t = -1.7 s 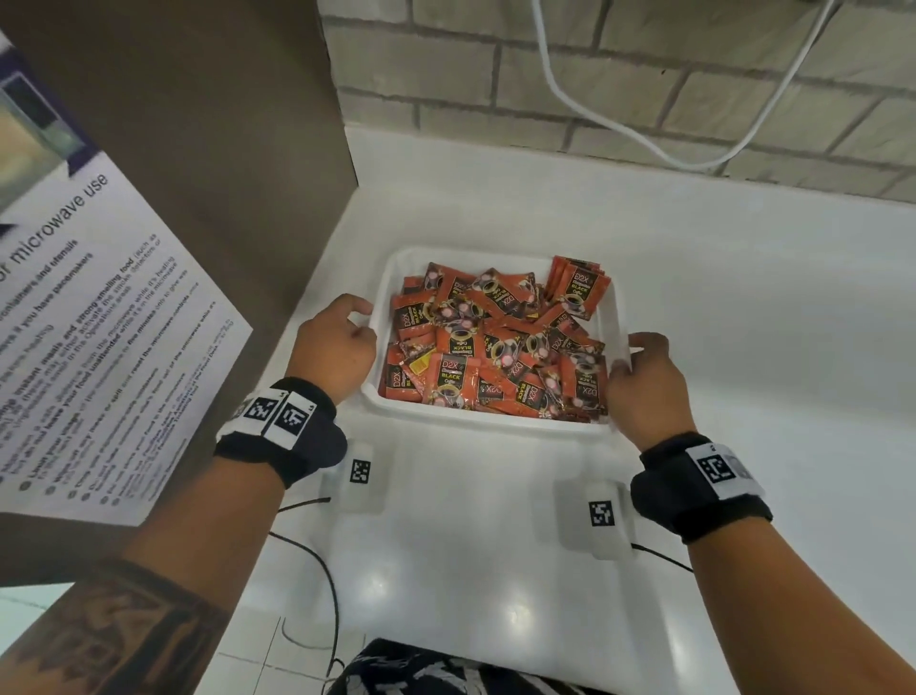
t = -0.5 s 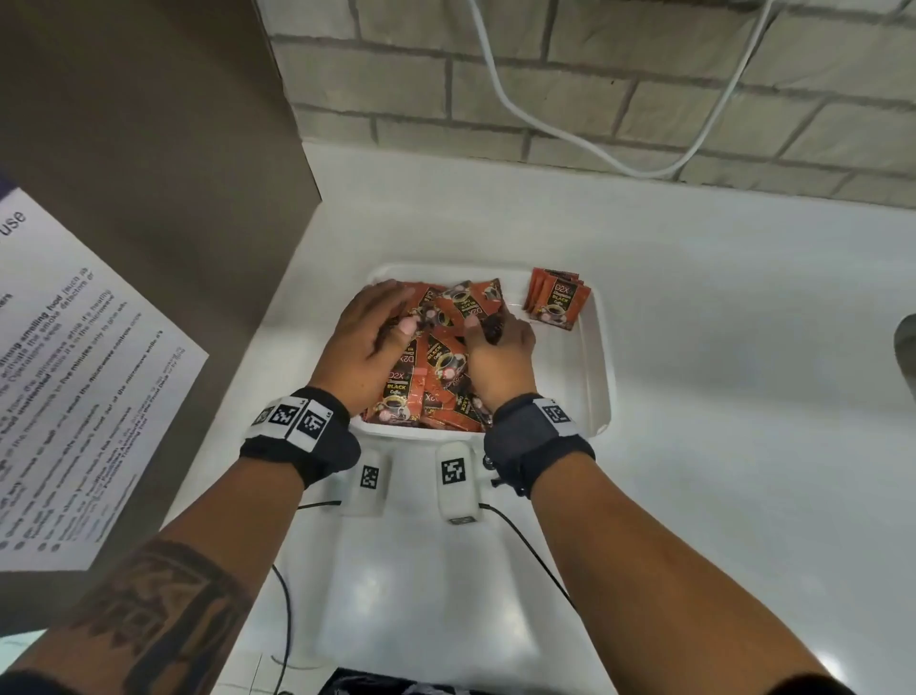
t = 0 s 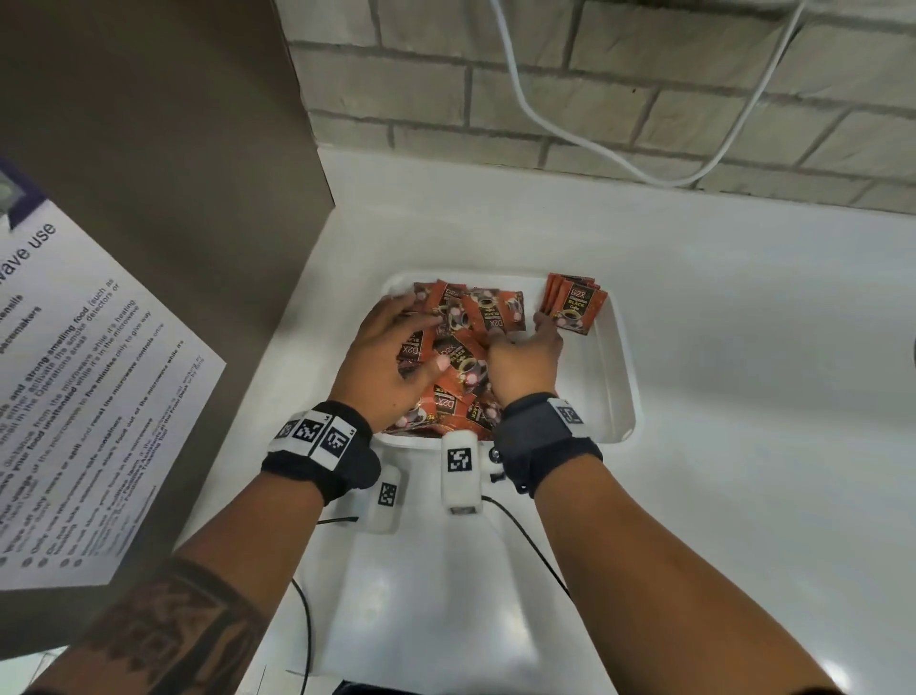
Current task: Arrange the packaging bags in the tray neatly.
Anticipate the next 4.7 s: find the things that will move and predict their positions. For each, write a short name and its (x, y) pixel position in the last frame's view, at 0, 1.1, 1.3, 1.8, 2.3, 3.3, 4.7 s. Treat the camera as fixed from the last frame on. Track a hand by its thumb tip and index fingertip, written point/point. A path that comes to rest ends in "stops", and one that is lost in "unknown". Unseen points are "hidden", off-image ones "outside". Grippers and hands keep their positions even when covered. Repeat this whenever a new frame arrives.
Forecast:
handful of orange coffee sachets: hidden hidden hidden hidden hidden (529, 315) (610, 348)
left hand: (441, 357)/(436, 319) (441, 360)/(443, 327) (443, 360)/(445, 333) (446, 363)/(444, 351) (446, 361)/(442, 355) (450, 351)/(448, 333) (540, 413)/(571, 394)
right hand: (489, 329)/(526, 312) (525, 378)/(553, 361) (509, 364)/(540, 345) (508, 340)/(548, 330) (491, 313)/(498, 326) (535, 303)/(542, 305) (623, 321)/(612, 325)

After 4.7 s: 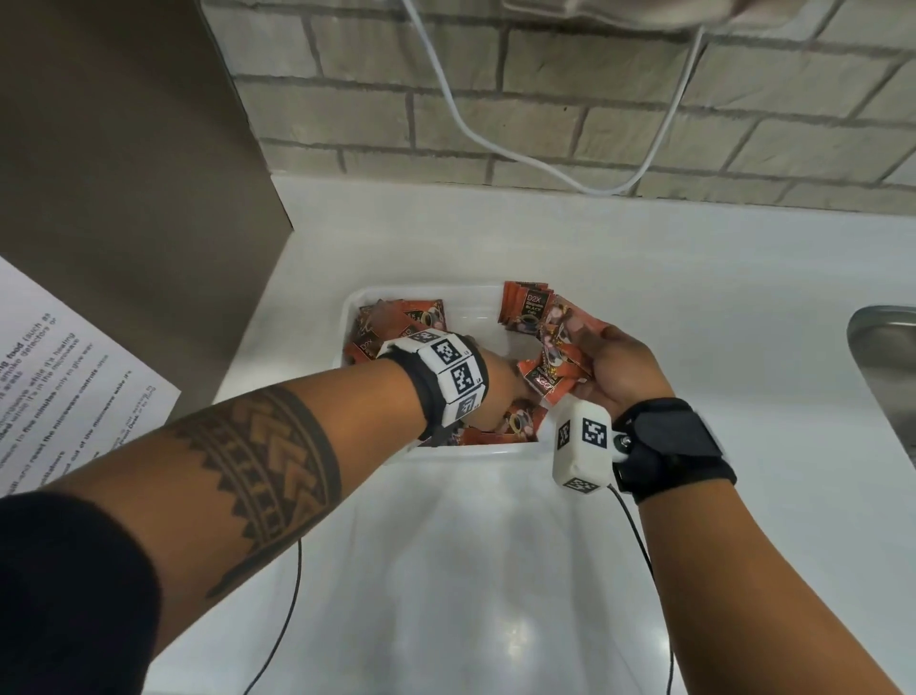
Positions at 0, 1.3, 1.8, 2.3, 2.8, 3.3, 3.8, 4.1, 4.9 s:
pile of orange coffee sachets: (415, 358) (425, 359) (440, 375) (445, 373) (461, 385) (468, 392) (462, 403) stops
handful of orange coffee sachets: (560, 351) (556, 350) (551, 351) (558, 350) (560, 347) (560, 346) (525, 320) (514, 322) (432, 296)
left hand: (498, 418)/(529, 398) (491, 419)/(489, 403) (486, 405)/(491, 351) (497, 410)/(505, 358) (497, 404)/(485, 351) (495, 377)/(474, 338) (523, 376)/(519, 372) (494, 339)/(488, 339) (444, 312)/(469, 285)
right hand: (568, 324)/(561, 329) (561, 321)/(557, 323) (557, 323)/(550, 323) (562, 319)/(558, 323) (565, 318)/(562, 322) (564, 315)/(562, 317) (536, 302)/(526, 295) (518, 306)/(514, 301) (521, 332)/(522, 348)

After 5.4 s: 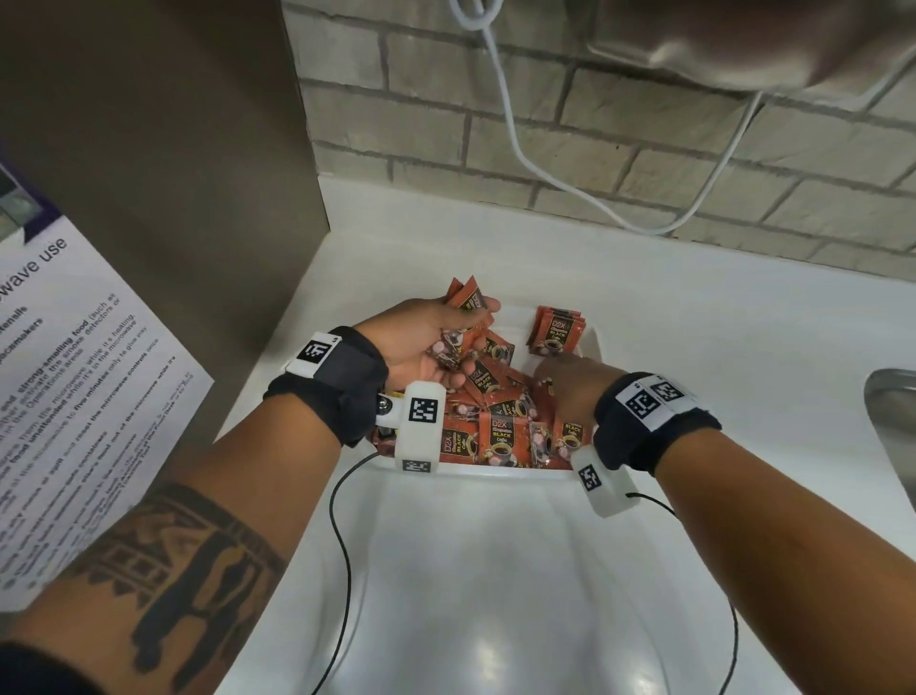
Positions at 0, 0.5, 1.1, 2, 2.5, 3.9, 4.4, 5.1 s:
handful of orange coffee sachets: (462, 327) (464, 329) (468, 340) (519, 325) (483, 329) (491, 312) (497, 316) (501, 318)
small bunch of orange coffee sachets: (564, 434) (565, 434) (573, 365) (555, 304) (556, 321) (570, 336) (568, 344) (580, 334)
left hand: (487, 315)/(500, 311) (488, 308)/(500, 313) (477, 336)/(497, 316) (533, 317)/(533, 295) (496, 334)/(505, 300) (512, 301)/(516, 286) (518, 313)/(508, 285) (518, 310)/(518, 298)
right hand: (558, 402)/(546, 389) (558, 439)/(552, 403) (580, 358)/(577, 343) (535, 310)/(556, 314) (538, 329)/(544, 317) (545, 316)/(548, 303) (532, 343)/(534, 317) (534, 329)/(539, 309)

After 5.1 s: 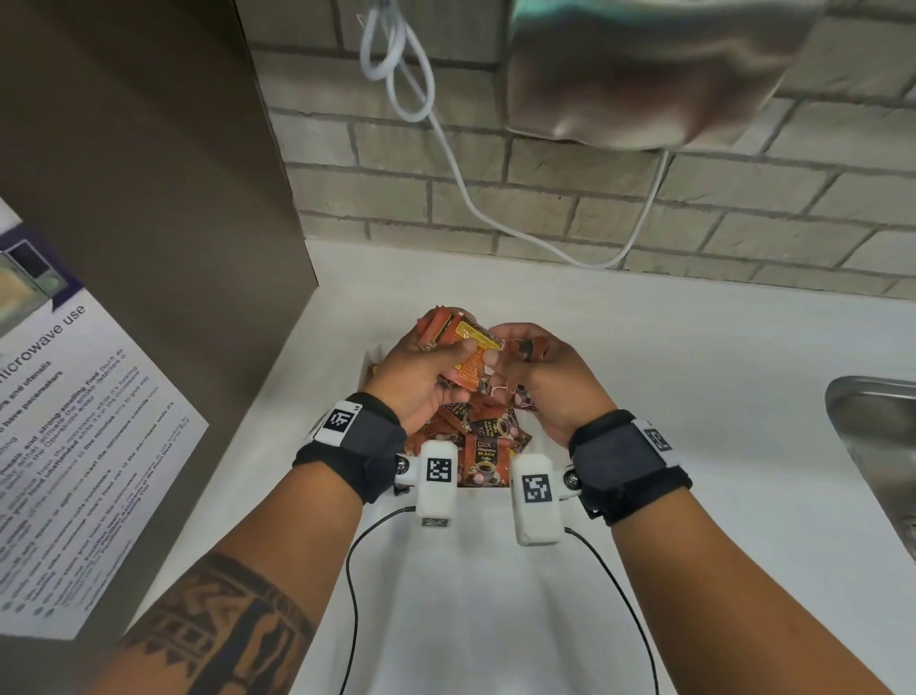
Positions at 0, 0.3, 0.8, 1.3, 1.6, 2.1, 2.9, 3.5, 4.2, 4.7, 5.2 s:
handful of orange coffee sachets: (458, 350) (465, 357) (465, 346) (471, 345) (483, 350) (481, 343) (485, 342) (490, 348) (509, 356) (527, 373) (516, 373)
left hand: (472, 342)/(474, 332) (455, 313)/(470, 336) (491, 349)/(481, 319) (493, 335)/(489, 315) (470, 317)/(486, 309) (480, 329)/(489, 316) (486, 345)/(487, 337) (468, 326)/(472, 322) (477, 335)/(486, 328) (529, 425)/(565, 315) (518, 394)/(547, 335)
right hand: (486, 357)/(490, 339) (507, 353)/(507, 338) (496, 347)/(502, 339) (487, 363)/(484, 351) (499, 362)/(486, 347) (476, 347)/(495, 335) (478, 351)/(491, 322) (501, 356)/(503, 323) (486, 336)/(491, 321) (500, 356)/(488, 344) (490, 364)/(484, 357)

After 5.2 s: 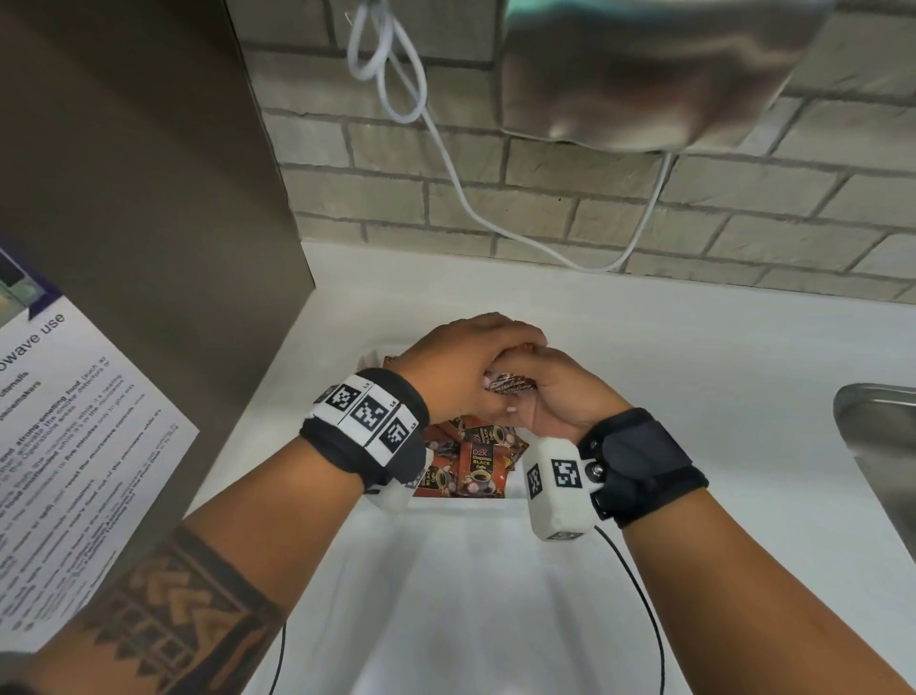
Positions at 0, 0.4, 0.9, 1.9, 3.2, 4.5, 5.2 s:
handful of orange coffee sachets: (510, 383) (501, 347) (496, 354) (503, 357) (508, 423) (505, 420) (513, 382)
left hand: (512, 404)/(542, 343) (505, 304)/(463, 274) (516, 345)/(530, 344) (509, 358)/(520, 318) (529, 426)/(529, 436) (529, 424)/(527, 428) (532, 402)/(540, 365)
right hand: (483, 373)/(476, 366) (492, 344)/(477, 338) (486, 365)/(518, 313) (532, 343)/(533, 324) (544, 359)/(537, 369) (553, 351)/(553, 347) (533, 363)/(534, 353)

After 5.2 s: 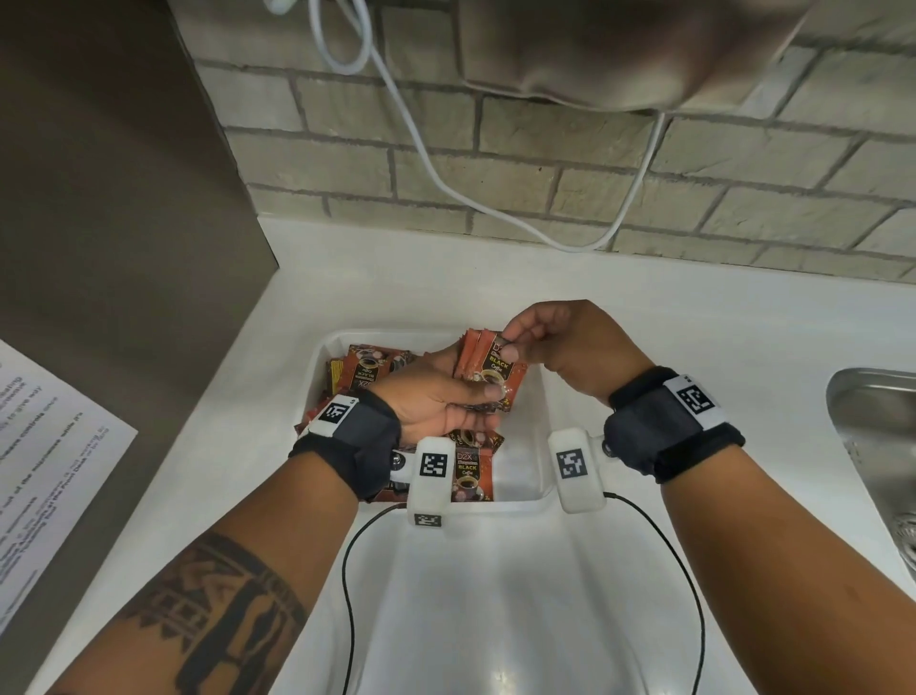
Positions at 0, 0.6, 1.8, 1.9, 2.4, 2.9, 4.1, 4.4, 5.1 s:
handful of orange coffee sachets: (484, 375) (456, 381) (493, 412) (493, 411) (486, 380) (467, 405) (497, 419) stops
orange coffee sachet: (497, 368) (513, 352) (497, 353) (496, 353) hidden hidden hidden hidden hidden
left hand: (503, 398)/(514, 356) (485, 383)/(486, 370) (511, 412)/(514, 414) (511, 413)/(514, 416) (508, 407)/(521, 385) (509, 410)/(503, 409) (521, 415)/(517, 425) (516, 413)/(513, 422) (525, 412)/(521, 424)
right hand: (505, 355)/(507, 343) (522, 332)/(525, 327) (515, 356)/(506, 344) (519, 355)/(509, 343) (511, 360)/(517, 353) (519, 333)/(520, 334) (518, 354)/(512, 351) (522, 347)/(517, 340) (530, 353)/(519, 357)

